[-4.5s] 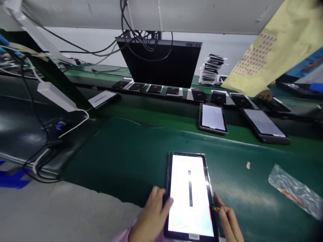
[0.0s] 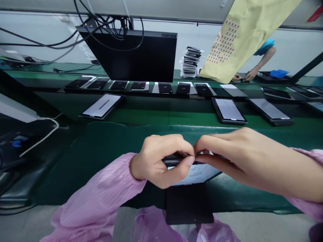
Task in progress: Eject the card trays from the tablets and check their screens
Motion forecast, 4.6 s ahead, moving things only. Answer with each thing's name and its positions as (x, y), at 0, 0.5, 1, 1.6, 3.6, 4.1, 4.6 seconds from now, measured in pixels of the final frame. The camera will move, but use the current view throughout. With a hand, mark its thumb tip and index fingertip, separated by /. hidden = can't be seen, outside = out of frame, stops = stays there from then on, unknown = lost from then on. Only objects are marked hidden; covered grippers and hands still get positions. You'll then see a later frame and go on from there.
black tablet with lit screen: (193, 172) (191, 172) (190, 172) (190, 172) (193, 111) (200, 108) (200, 108)
black tablet with lit screen: (102, 106) (102, 106) (102, 106) (102, 106) (102, 106) (85, 96) (164, 149)
left hand: (190, 157)/(194, 161) (190, 157)/(194, 161) (190, 155)/(194, 159) (190, 153)/(193, 157) (185, 123)/(174, 106) unknown
right hand: (203, 153)/(207, 162) (205, 153)/(209, 164) (202, 154)/(210, 164) (203, 152)/(212, 166) unknown

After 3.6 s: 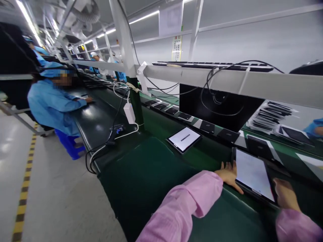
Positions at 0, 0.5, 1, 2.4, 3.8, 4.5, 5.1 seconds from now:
black tablet with lit screen: (184, 139) (186, 140) outside hidden hidden hidden hidden

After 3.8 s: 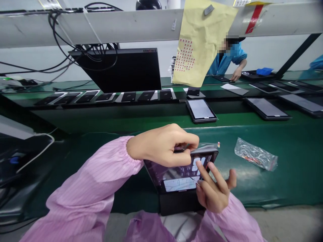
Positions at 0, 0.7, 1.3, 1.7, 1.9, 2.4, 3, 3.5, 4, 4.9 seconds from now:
black tablet with lit screen: (181, 171) (177, 173) (156, 171) (152, 163) (150, 160) (155, 159) (154, 157) (155, 158) (154, 162) (175, 164)
small orange-handled ejector pin: (199, 184) (211, 172) (182, 156) (183, 159) hidden hidden hidden hidden hidden (198, 154)
left hand: (186, 154)/(184, 158) (170, 158)/(168, 156) (160, 157)/(166, 160) (160, 155)/(166, 159) (160, 152)/(166, 154) (160, 145)/(166, 148) (160, 145)/(165, 149) (160, 147)/(165, 150) (160, 147)/(165, 150) (155, 148)/(160, 142)
right hand: (201, 183)/(199, 192) (214, 173)/(206, 174) (185, 154)/(181, 162) (186, 155)/(183, 166) (181, 153)/(177, 163) (173, 148)/(176, 151) (175, 146)/(179, 157) (175, 148)/(180, 159) (174, 150)/(178, 158) (197, 151)/(198, 157)

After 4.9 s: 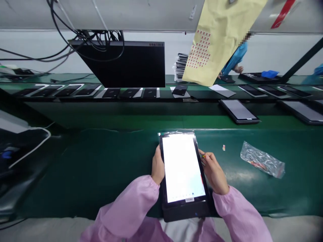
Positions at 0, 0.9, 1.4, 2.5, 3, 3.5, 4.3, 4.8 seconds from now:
black tablet with lit screen: (183, 168) (174, 118) (196, 110) stops
dark unlit tablet: (187, 212) (175, 132) hidden hidden hidden hidden hidden hidden
small orange-handled ejector pin: (203, 157) (183, 120) (216, 155) (220, 154) stops
yellow sheet of white labels: hidden hidden hidden (281, 111) (197, 174) (195, 171) stops
blue pen: hidden hidden hidden hidden (233, 157) (202, 182) (219, 197) (231, 172)
blue pen cap: hidden hidden hidden hidden (234, 139) (195, 161) (199, 203) (188, 156)
left hand: (160, 148)/(164, 142) (172, 137)/(161, 122) (195, 103)/(187, 109) (266, 144)/(275, 132) (186, 200)/(186, 188) (204, 166)/(202, 156) (199, 206)/(192, 219) (195, 169)/(190, 158)
right hand: (205, 154)/(204, 160) (183, 119)/(183, 121) (218, 151)/(220, 154) unknown

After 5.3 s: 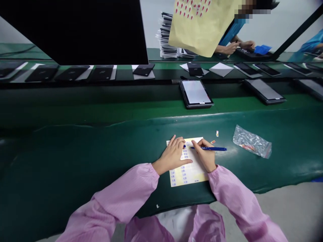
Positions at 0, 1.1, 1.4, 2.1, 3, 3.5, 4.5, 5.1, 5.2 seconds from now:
blue pen cap: (184, 146) (182, 160) stops
left hand: (193, 163)/(187, 146) (188, 161)/(189, 158) stops

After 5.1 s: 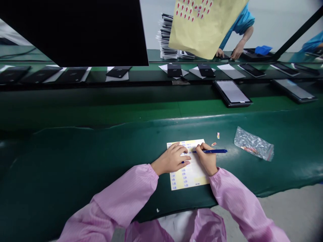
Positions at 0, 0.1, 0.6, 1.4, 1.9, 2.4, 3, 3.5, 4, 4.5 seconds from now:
blue pen: (210, 151) (211, 151) (210, 151) (210, 151) (216, 156) (209, 155) stops

